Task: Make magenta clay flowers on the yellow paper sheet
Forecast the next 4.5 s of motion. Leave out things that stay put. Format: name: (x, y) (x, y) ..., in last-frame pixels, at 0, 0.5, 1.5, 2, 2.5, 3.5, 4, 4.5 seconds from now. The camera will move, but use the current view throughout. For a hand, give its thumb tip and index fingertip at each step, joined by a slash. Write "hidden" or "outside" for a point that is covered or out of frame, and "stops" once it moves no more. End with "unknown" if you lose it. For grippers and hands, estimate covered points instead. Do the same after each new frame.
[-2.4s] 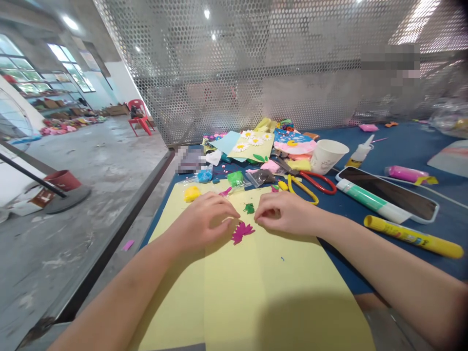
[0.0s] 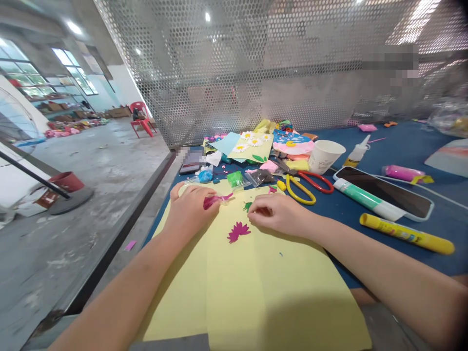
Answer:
clear bag of magenta clay: (216, 200) (230, 210) (216, 204) (210, 201) stops
small magenta clay petal: hidden hidden hidden (261, 237) (251, 224) (246, 241) (244, 237) (243, 236)
left hand: (215, 201)/(215, 200) (233, 210)/(234, 208) (238, 218)/(243, 216) (244, 234)/(250, 240) (253, 227)/(249, 225) (259, 290)/(241, 304) (276, 333)/(264, 326) unknown
right hand: (253, 217)/(252, 221) (241, 217)/(240, 211) (258, 221)/(249, 223) (266, 236)/(260, 243) (252, 230)/(247, 229) (254, 243)/(247, 245) (252, 239)/(249, 245) (251, 234)/(247, 241)

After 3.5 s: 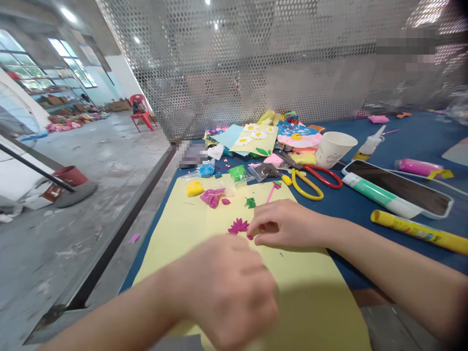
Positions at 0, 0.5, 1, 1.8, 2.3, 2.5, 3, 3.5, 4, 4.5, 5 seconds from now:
pink plastic sculpting tool: (271, 193) (271, 193) (271, 193) (272, 194) (269, 205) (270, 211) (272, 216) (275, 226) stops
left hand: (265, 291)/(245, 304) (280, 331)/(268, 324) unknown
right hand: (258, 239)/(251, 241) (255, 235)/(253, 241) (255, 230)/(251, 237) (273, 197)/(266, 199) (256, 210)/(255, 223) (261, 218)/(253, 230) (264, 226)/(251, 234) (265, 235)/(253, 241) stops

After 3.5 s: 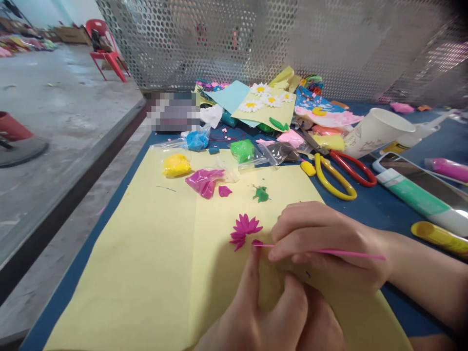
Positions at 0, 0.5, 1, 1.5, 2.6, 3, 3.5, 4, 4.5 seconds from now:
pink plastic sculpting tool: (319, 251) (313, 247) (314, 240) (317, 247) (320, 245) (311, 245) (308, 242) (306, 238) (310, 232)
left hand: (308, 307)/(316, 295) (309, 305)/(313, 291) (312, 313)/(318, 303) (310, 310)/(315, 297) (309, 309)/(312, 294) (307, 308)/(312, 298) (323, 323)/(313, 299) (315, 313)/(314, 299) (309, 309)/(313, 301)
right hand: (295, 260)/(271, 265) (289, 255)/(271, 262) (289, 254)/(272, 258) (291, 259)/(273, 264) (292, 260)/(275, 265) (288, 256)/(269, 260) (287, 253)/(266, 259) (285, 250)/(262, 256) (293, 245)/(271, 253)

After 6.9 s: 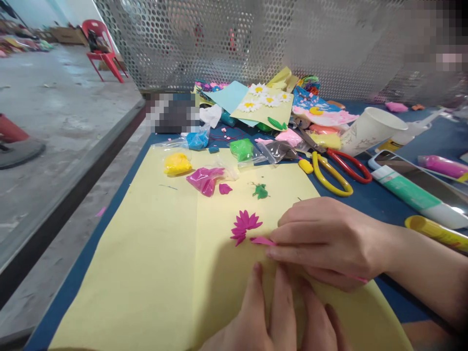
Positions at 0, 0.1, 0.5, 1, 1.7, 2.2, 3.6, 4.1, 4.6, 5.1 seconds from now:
pink plastic sculpting tool: (309, 261) (308, 261) (315, 260) (315, 242) (316, 242) (317, 243) (308, 238) stops
left hand: (315, 326)/(315, 299) (315, 327)/(318, 299) (322, 329)/(320, 299) (316, 307)/(312, 295) (317, 308)/(319, 292) (318, 306)/(319, 293) (321, 315)/(316, 289) (314, 311)/(314, 285) (311, 310)/(314, 286) (312, 312)/(317, 291)
right hand: (289, 261)/(270, 259) (291, 261)/(268, 258) (300, 267)/(270, 262) (297, 242)/(272, 251) (297, 244)/(275, 255) (296, 246)/(281, 258) (289, 240)/(270, 250) (284, 245)/(264, 249) (282, 247)/(266, 250) (283, 244)/(274, 253)

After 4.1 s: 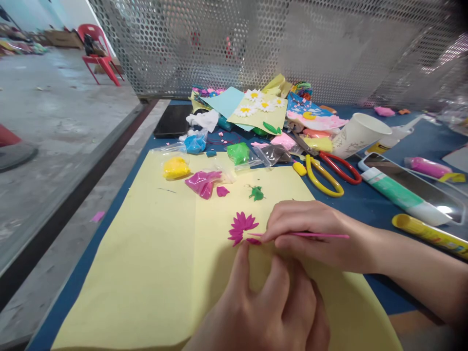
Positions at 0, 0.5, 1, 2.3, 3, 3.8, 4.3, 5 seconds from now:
right hand: (279, 244)/(260, 248) (277, 246)/(262, 249) (278, 243)/(270, 252) (282, 243)/(274, 257) (282, 242)/(276, 255) (278, 247)/(271, 255) (279, 235)/(272, 248) (277, 243)/(273, 253)

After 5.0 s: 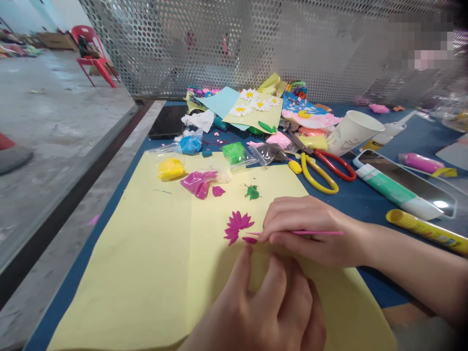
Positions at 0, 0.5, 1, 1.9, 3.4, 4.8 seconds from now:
pink plastic sculpting tool: (295, 232) (294, 234) (298, 244) (304, 234) (305, 233) (281, 229)
left hand: (302, 306)/(304, 282) (306, 307)/(308, 283) (308, 306)/(312, 292) (307, 314)/(313, 296) stops
right hand: (271, 242)/(268, 252) (272, 245)/(263, 252) (276, 251)/(265, 261) (286, 245)/(273, 253) (284, 253)/(274, 255) (260, 233)/(253, 241)

